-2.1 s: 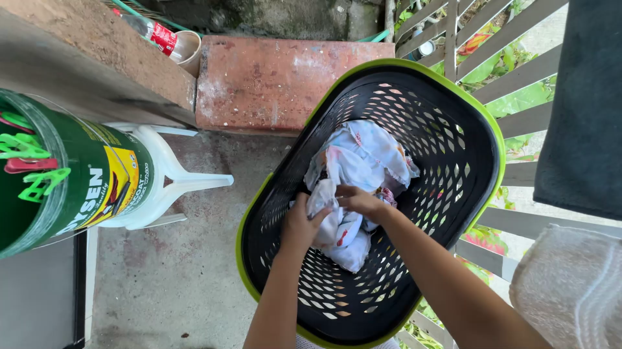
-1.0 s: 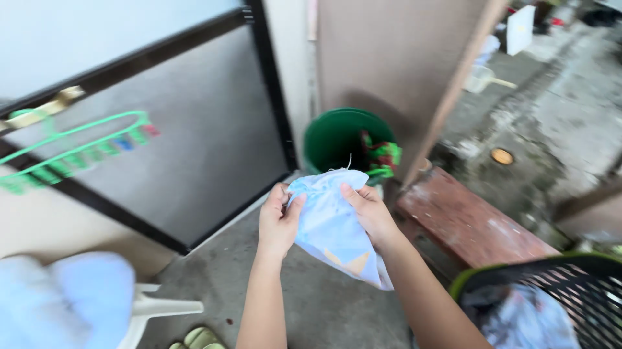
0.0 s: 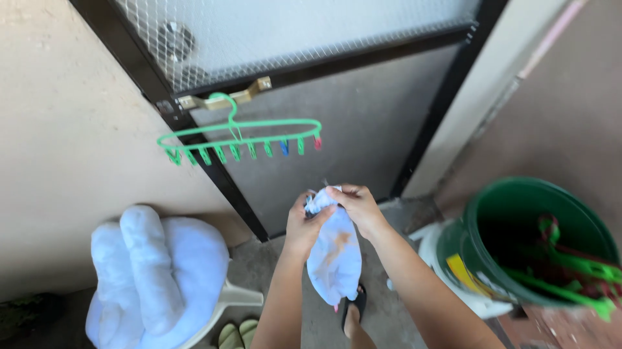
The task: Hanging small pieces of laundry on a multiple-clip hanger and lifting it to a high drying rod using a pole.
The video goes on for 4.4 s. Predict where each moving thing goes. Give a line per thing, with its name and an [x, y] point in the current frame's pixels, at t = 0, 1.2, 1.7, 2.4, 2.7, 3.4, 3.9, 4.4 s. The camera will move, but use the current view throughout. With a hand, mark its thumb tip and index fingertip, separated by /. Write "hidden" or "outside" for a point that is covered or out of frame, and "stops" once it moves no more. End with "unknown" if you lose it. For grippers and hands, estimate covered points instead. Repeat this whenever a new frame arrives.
small white cloth with orange star: [333, 250] [333, 188] [322, 199] [309, 194] [313, 196] [304, 206] [267, 186] [267, 186]
green multi-clip hanger: [238, 136] [248, 144] [245, 142] [237, 145] [238, 148] [236, 151] [201, 133] [201, 133]
dark-framed screen door: [296, 73] [296, 73] [296, 73] [296, 73] [296, 73] [296, 73] [311, 81] [306, 80]
left hand: [327, 205]/[321, 196] [318, 164]/[322, 158] [322, 173]/[318, 164] [303, 182]/[301, 179] [304, 184]/[303, 183] [290, 179]/[288, 179] [195, 147]/[185, 149] [157, 129]/[151, 114]
right hand: [329, 192]/[326, 193] [324, 160]/[328, 157] [303, 167]/[300, 144] [298, 166]/[301, 151] [300, 166]/[305, 159] [297, 172]/[302, 164] [216, 140]/[208, 109] [216, 134]/[211, 112]

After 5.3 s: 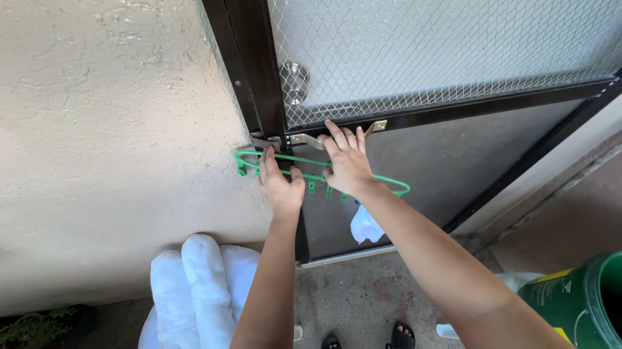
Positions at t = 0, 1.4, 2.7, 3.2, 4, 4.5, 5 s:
dark-framed screen door: [423, 117] [462, 122] stops
metal hasp latch: [265, 142] [293, 144] stops
left hand: [292, 169]/[271, 147] [400, 204]/[380, 180] outside outside outside outside outside
right hand: [328, 172]/[321, 137] [396, 204]/[420, 176] outside outside outside outside outside

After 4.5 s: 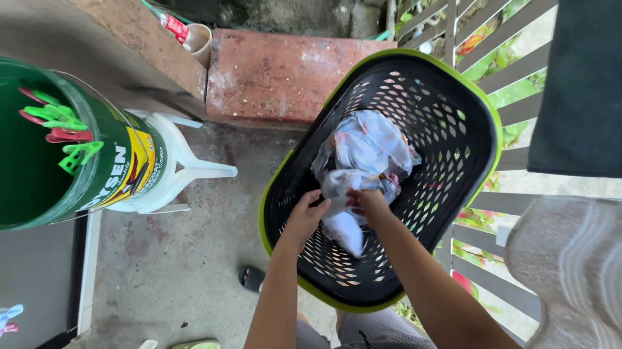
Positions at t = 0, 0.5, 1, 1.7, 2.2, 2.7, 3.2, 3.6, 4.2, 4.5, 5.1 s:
small white cloth with teal and gray stars: [343, 208] [250, 243] outside outside outside outside outside outside outside outside outside
left hand: [326, 200]/[321, 193] [214, 217]/[244, 187] outside outside outside outside outside outside outside outside outside
right hand: [351, 192]/[350, 197] [298, 208]/[283, 230] [78, 304]/[85, 319] outside outside outside outside outside outside outside outside

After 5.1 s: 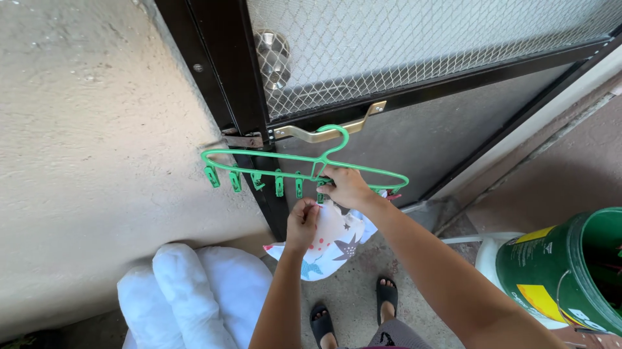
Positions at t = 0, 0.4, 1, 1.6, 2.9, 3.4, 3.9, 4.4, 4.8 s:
small white cloth with teal and gray stars: [330, 240] [339, 239] [333, 240] [288, 218] [319, 222] [342, 221] [341, 226] [325, 210] [326, 201]
green multi-clip hanger: [313, 167] [314, 169] [313, 171] [315, 163] [320, 163] [340, 163] [331, 169] [330, 166] [329, 158]
left hand: [318, 207]/[318, 207] [316, 203]/[319, 201] [323, 210]/[322, 203] [261, 242]/[253, 232] [299, 205]/[300, 204] [320, 204]/[322, 203] [311, 196]/[313, 195] [303, 200]/[285, 197] [370, 214]/[339, 206]
right hand: [318, 189]/[321, 176] [319, 192]/[324, 179] [317, 194]/[320, 181] [325, 179]/[326, 170] [308, 184]/[305, 165] [324, 192]/[325, 174] [310, 193]/[316, 175] [336, 193]/[337, 175] [385, 224]/[407, 200]

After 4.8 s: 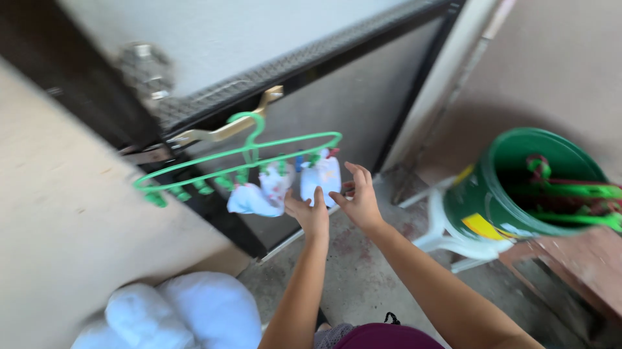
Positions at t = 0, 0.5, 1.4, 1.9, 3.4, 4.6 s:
left hand: [319, 188]/[290, 189] [513, 233]/[467, 211] outside outside outside outside/[608, 256]
right hand: [332, 193]/[346, 165] [515, 248]/[563, 220] outside outside outside outside

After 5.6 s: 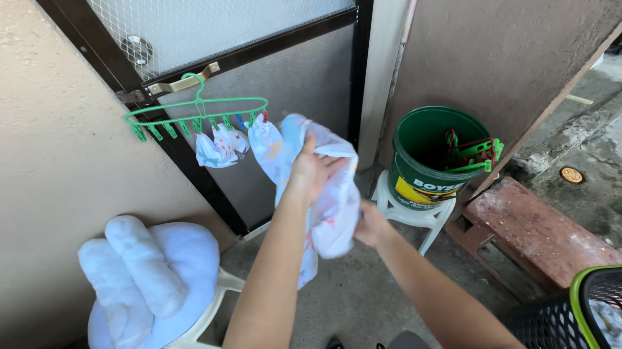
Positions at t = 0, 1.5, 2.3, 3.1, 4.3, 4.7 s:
large white star-print cloth: [323, 194] [337, 182] [306, 169] [332, 204] [229, 179] [220, 181]
left hand: [310, 134]/[330, 139] [330, 101]/[326, 89] [256, 103]/[249, 97] [319, 185]/[296, 161] [206, 170]/[196, 158] [197, 161]/[199, 162]
right hand: [348, 202]/[333, 199] [372, 219]/[365, 216] [360, 179]/[357, 174] [312, 143]/[297, 153] [226, 153]/[233, 163] [214, 151]/[220, 161]

